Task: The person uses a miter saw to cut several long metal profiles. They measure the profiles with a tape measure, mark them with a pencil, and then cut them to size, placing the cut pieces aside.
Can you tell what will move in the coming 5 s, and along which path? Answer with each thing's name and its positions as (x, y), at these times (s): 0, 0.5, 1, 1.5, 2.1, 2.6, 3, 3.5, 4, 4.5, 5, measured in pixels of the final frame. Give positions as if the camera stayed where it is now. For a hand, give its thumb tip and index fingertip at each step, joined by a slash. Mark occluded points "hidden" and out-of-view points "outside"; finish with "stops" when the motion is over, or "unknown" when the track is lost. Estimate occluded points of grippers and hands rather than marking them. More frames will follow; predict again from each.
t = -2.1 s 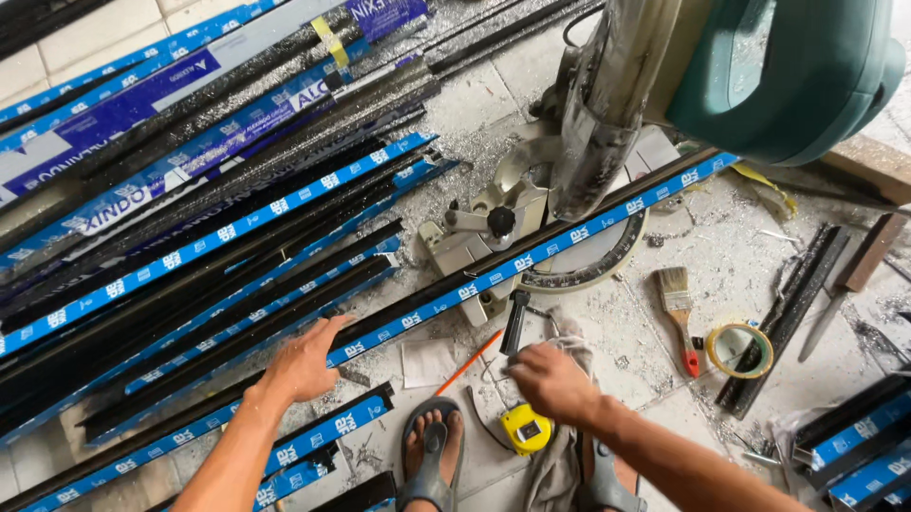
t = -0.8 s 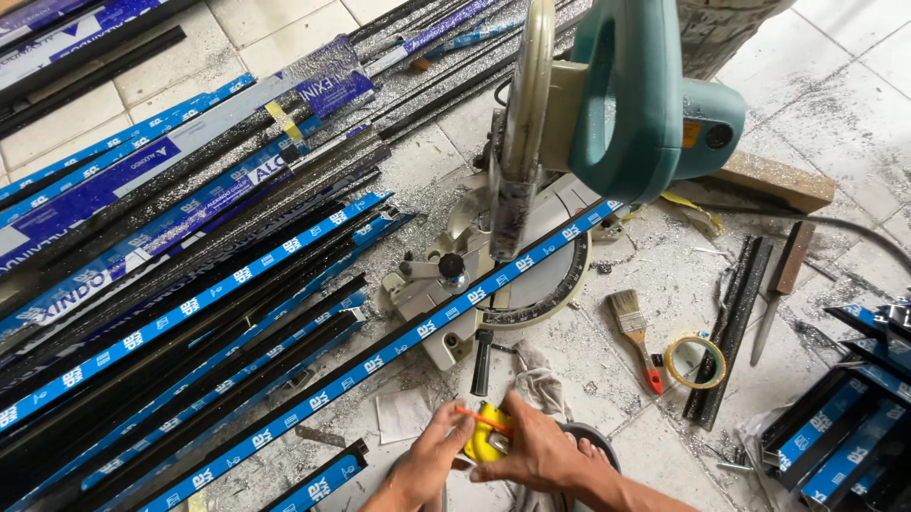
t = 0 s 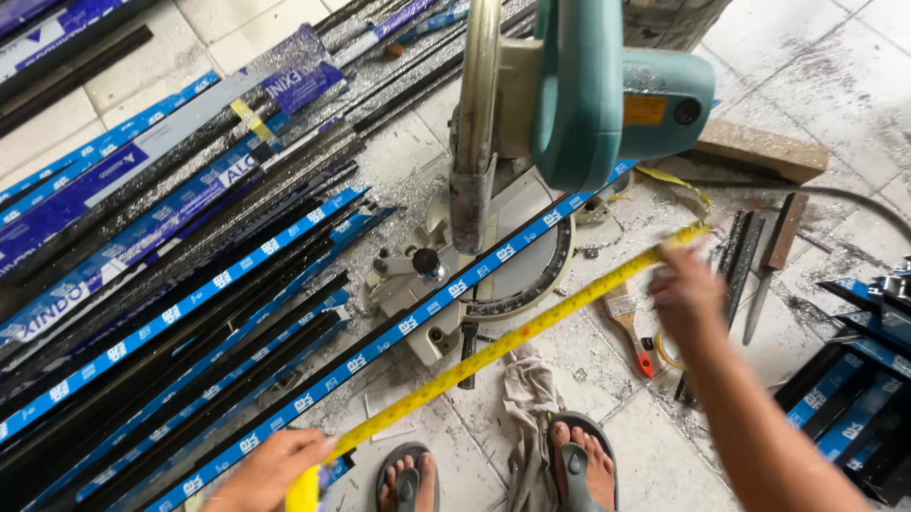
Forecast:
yellow tape measure: (306, 489) (362, 446) (344, 450) (347, 437) stops
orange pencil: (566, 284) (621, 214) (576, 219) (519, 276) (480, 281) (477, 284) (477, 284) (477, 285) (475, 286) (473, 286) (521, 298)
long black metal profile with blue film: (387, 333) (387, 333) (387, 333) (316, 383) (308, 385) (313, 384) stops
left hand: (333, 444)/(342, 468) (376, 414)/(345, 395) (348, 392)/(311, 369) (343, 385)/(321, 363) stops
right hand: (666, 247)/(661, 245) (594, 229)/(584, 229) (556, 231)/(551, 240) (497, 261)/(476, 286) (443, 306)/(438, 310) (445, 309)/(436, 310) (443, 307)/(435, 308) (441, 305)/(436, 307) (442, 306)/(435, 308) (444, 307)/(438, 310) (479, 275)/(466, 269)

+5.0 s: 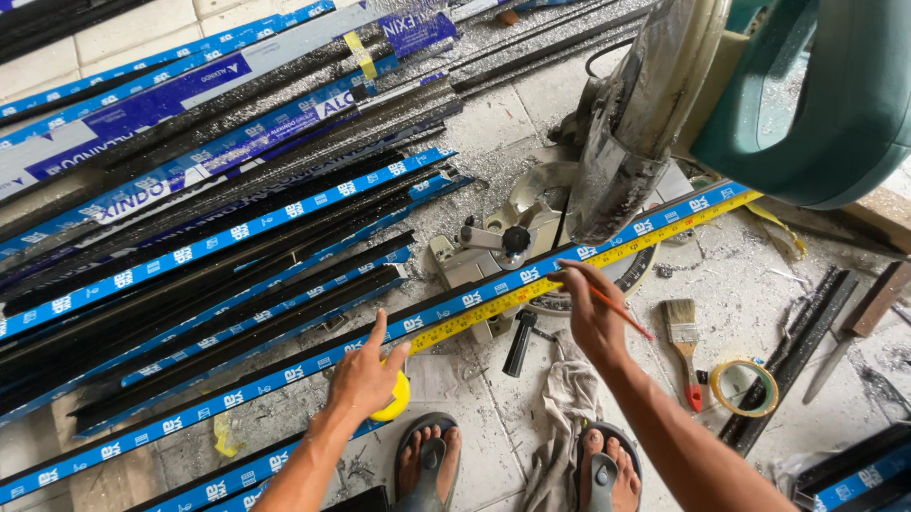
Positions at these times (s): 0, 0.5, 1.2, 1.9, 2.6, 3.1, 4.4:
yellow tape measure: (391, 397) (471, 437) (510, 444) (519, 452) stops
orange pencil: (609, 303) (581, 402) (550, 441) (545, 457) (548, 447) stops
long black metal profile with blue film: (373, 333) (372, 336) (372, 336) (392, 322) (393, 309) (357, 312) (296, 334)
teal miter saw: (715, 105) (715, 105) (715, 105) (715, 105) (715, 105) (715, 105) (653, 214)
left hand: (404, 347)/(382, 313) (502, 390)/(502, 375) (448, 355)/(430, 320) (466, 304)/(438, 282) (462, 285)/(442, 262) (460, 281)/(439, 258) (461, 273)/(441, 250)
right hand: (565, 269)/(551, 259) (530, 393)/(518, 377) (519, 437)/(518, 411) (523, 448)/(527, 414) (560, 435)/(540, 393) (832, 81)/outside (605, 314)/(695, 264)

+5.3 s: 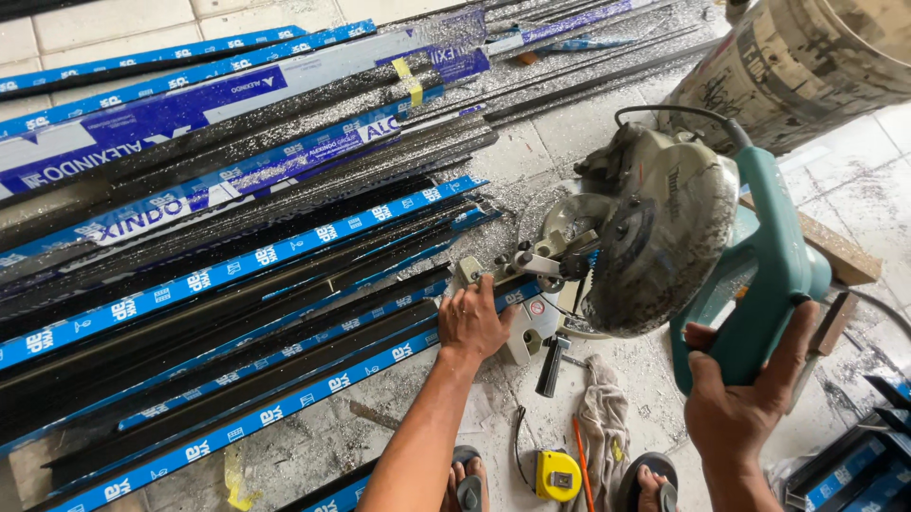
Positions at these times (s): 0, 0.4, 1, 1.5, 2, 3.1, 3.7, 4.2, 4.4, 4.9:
long black metal profile with blue film: (356, 364) (371, 360) (390, 350) (385, 353) (385, 352) (390, 350) (390, 354) (391, 349) (387, 354) (374, 358)
teal miter saw: (705, 249) (739, 223) (803, 161) (803, 161) (803, 161) (803, 161) (803, 161) (796, 160) (779, 184) (714, 255)
right hand: (705, 351)/(815, 312) (797, 305)/(910, 217) (672, 284)/(623, 254) (582, 291)/(581, 275) (573, 281)/(570, 263) (560, 272)/(583, 263) (568, 284)/(591, 248) (886, 157)/outside (866, 206)/outside (728, 343)/(821, 275)

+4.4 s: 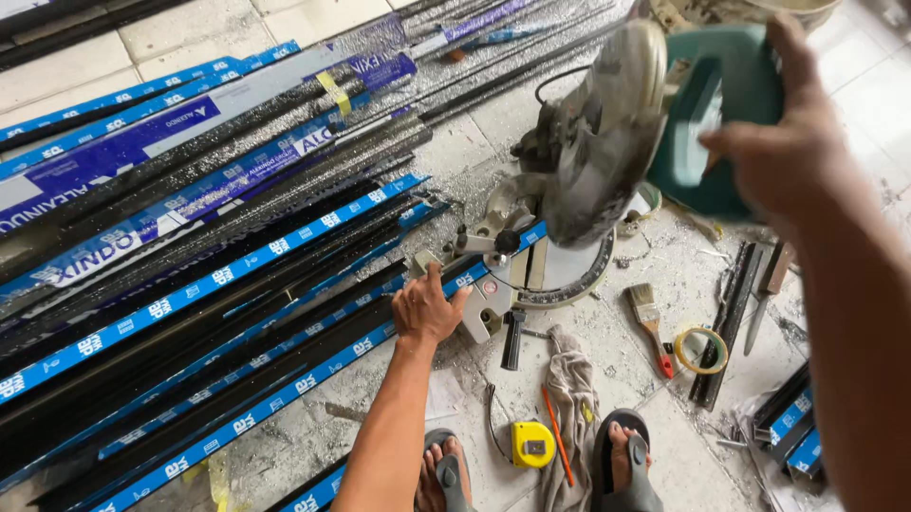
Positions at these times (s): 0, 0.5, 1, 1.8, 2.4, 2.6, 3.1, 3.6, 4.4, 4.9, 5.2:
long black metal profile with blue film: (347, 351) (335, 357) (332, 358) (326, 361) (330, 359) (329, 360) (335, 356) (335, 353) (356, 351) (367, 340) (370, 337)
teal miter saw: (655, 135) (618, 209) (619, 209) (614, 208) (611, 211) (607, 212) (600, 213) (595, 214) (646, 151) (667, 113) (665, 114)
right hand: (704, 140)/(767, 19) (626, 284)/(685, 208) (616, 289)/(681, 217) (617, 295)/(676, 228) (612, 302)/(670, 241) (607, 307)/(662, 252) (596, 314)/(649, 270) (588, 318)/(637, 278) (704, 189)/(789, 38) (748, 94)/outside (752, 98)/outside

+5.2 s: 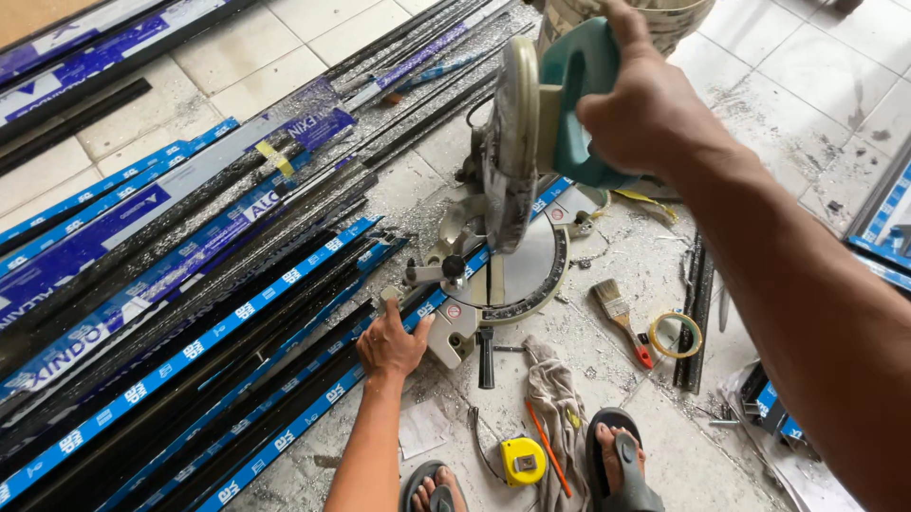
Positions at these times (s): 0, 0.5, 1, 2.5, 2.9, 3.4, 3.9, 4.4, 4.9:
long black metal profile with blue film: (340, 381) (357, 367) (381, 347) (424, 291) (420, 298) (401, 320) (296, 427) (255, 455) (244, 467)
short black metal profile with blue film: (555, 188) (555, 188) (555, 188) outside outside outside hidden hidden hidden
left hand: (430, 316)/(394, 301) (432, 313)/(395, 298) (432, 315)/(397, 303) (417, 319)/(379, 307) (411, 328)/(373, 312) (384, 353)/(348, 358) (370, 362)/(352, 366) stops
right hand: (590, 109)/outside (592, 99)/outside (614, 106)/(677, 27) (835, 293)/(846, 302) (879, 294)/(881, 294) (872, 294)/outside (545, 336)/(538, 302) (444, 287)/(444, 272) (444, 282)/(455, 270)

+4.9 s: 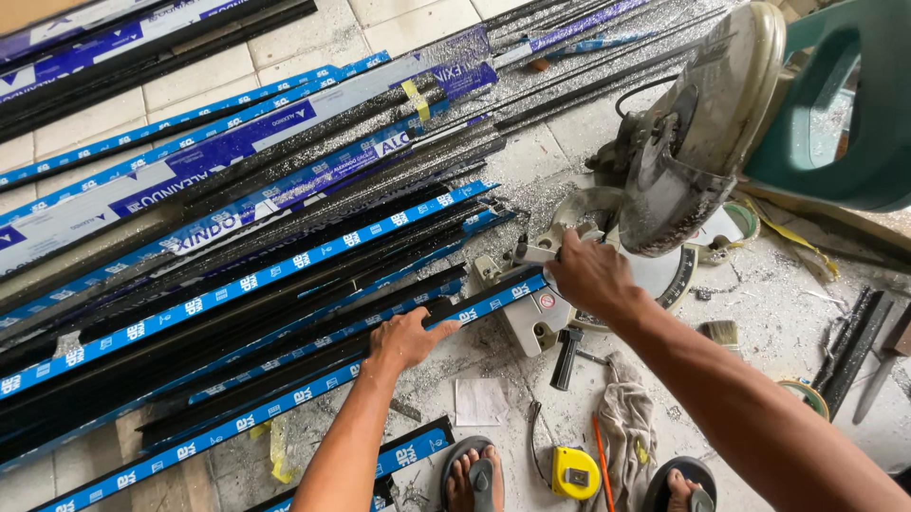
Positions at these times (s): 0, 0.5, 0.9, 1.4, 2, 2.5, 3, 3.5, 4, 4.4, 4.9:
long black metal profile with blue film: (320, 380) (326, 379) (378, 394) (370, 391) (391, 375) (400, 374) (386, 356) (402, 346) (421, 336) (436, 332) (443, 326)
left hand: (456, 319)/(429, 318) (456, 320)/(429, 327) (467, 376)/(441, 360) (436, 363)/(415, 355) (438, 362)/(424, 370) (443, 370)/(420, 356) (453, 344)/(429, 324) (505, 317)/(492, 292) (513, 318)/(493, 289) stops
right hand: (549, 268)/(564, 259) (570, 270)/(556, 256) (505, 347)/(497, 335) (478, 360)/(482, 329) (455, 366)/(466, 343) (455, 360)/(460, 338) (478, 354)/(485, 311) (514, 325)/(527, 299) stops

